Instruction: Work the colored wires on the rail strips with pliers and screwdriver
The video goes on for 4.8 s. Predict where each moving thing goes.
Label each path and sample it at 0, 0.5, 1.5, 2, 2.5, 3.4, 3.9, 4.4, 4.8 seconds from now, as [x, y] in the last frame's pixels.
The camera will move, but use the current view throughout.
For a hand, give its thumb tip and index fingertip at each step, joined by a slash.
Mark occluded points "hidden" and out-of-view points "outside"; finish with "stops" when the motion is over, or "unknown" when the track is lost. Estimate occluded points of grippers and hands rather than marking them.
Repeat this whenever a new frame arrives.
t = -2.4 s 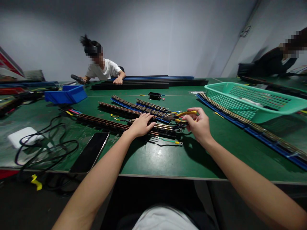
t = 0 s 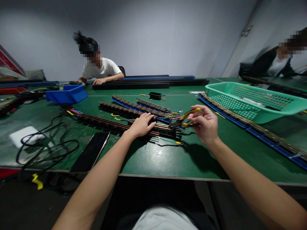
yellow-handled pliers: [184, 120] [183, 121] [195, 116] [200, 117] [198, 119] [178, 136] [188, 123] [187, 118] [186, 114]
right hand: [193, 119]/[193, 108] [191, 120]/[191, 110] [198, 117]/[202, 103] [199, 120]/[201, 103] [198, 121]/[201, 106] [181, 142]/[164, 134] [187, 126]/[182, 113] unknown

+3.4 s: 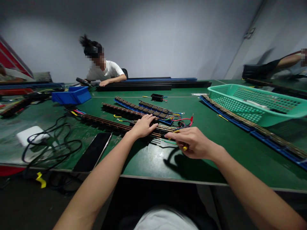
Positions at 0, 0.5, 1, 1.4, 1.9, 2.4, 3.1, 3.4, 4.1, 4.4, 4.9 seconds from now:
yellow-handled pliers: [179, 137] [190, 124] [189, 120] [188, 115] [171, 121] [162, 128] [177, 115] [178, 115] [189, 114] [177, 126] [186, 117]
right hand: [183, 143]/[165, 135] [189, 128]/[184, 115] unknown

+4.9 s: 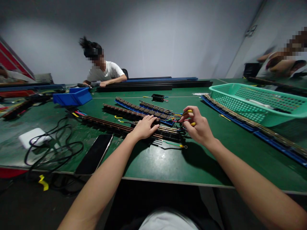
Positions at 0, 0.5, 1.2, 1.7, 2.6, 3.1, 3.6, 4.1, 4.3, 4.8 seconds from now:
yellow-handled pliers: [188, 118] [192, 112] [186, 112] [179, 119] [183, 124] [176, 132] [177, 132] [176, 131] [175, 131] [204, 115]
right hand: [185, 122]/[184, 112] [188, 114]/[194, 103] [181, 114]/[184, 105] [181, 122]/[173, 113] [191, 117]/[187, 108] [178, 121]/[177, 117] [177, 114]/[180, 121] [174, 127]/[173, 114] [178, 130]/[173, 116] [204, 116]/[202, 101]

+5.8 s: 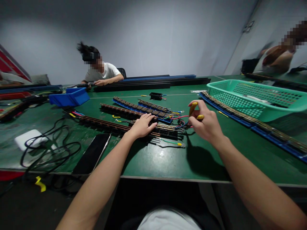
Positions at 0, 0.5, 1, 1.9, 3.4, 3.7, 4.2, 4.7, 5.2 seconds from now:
yellow-handled pliers: [193, 114] [194, 115] [175, 120] [175, 122] [189, 114] [183, 117] [178, 121] [195, 111] [183, 111]
right hand: [190, 118]/[188, 107] [191, 115]/[200, 102] [169, 122]/[170, 112] [170, 125]/[170, 117] [185, 116]/[190, 104] [182, 121]/[178, 111] [180, 126]/[172, 117] [189, 113]/[195, 101] [179, 113]/[182, 103]

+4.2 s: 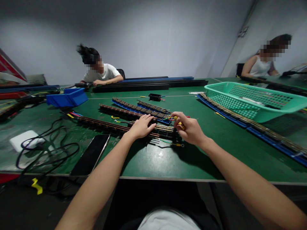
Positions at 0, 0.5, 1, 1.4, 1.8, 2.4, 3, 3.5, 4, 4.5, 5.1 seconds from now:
yellow-handled pliers: [177, 122] [193, 112] [182, 111] [173, 120] [179, 115] [184, 114] [178, 124] [172, 128] [173, 129] [174, 129] [183, 119]
right hand: [179, 127]/[171, 117] [188, 114]/[194, 102] [178, 114]/[181, 104] [178, 122]/[167, 116] [179, 119]/[175, 109] [193, 111]/[193, 101] [185, 119]/[180, 110] [176, 118]/[174, 116] [175, 114]/[177, 119] [174, 117]/[175, 117] [191, 116]/[186, 103]

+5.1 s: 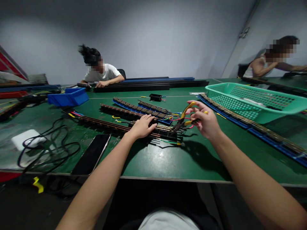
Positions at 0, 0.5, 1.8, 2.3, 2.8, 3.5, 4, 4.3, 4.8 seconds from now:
yellow-handled pliers: [184, 119] [194, 114] [199, 114] [196, 114] [178, 142] [193, 119] [199, 116] [198, 116] [192, 116]
right hand: [192, 117]/[188, 104] [203, 110]/[201, 98] [207, 110]/[205, 96] [197, 116]/[193, 104] [182, 147]/[164, 142] [190, 123]/[187, 114] [198, 116]/[198, 105] [197, 117]/[197, 104] [193, 114]/[197, 105]

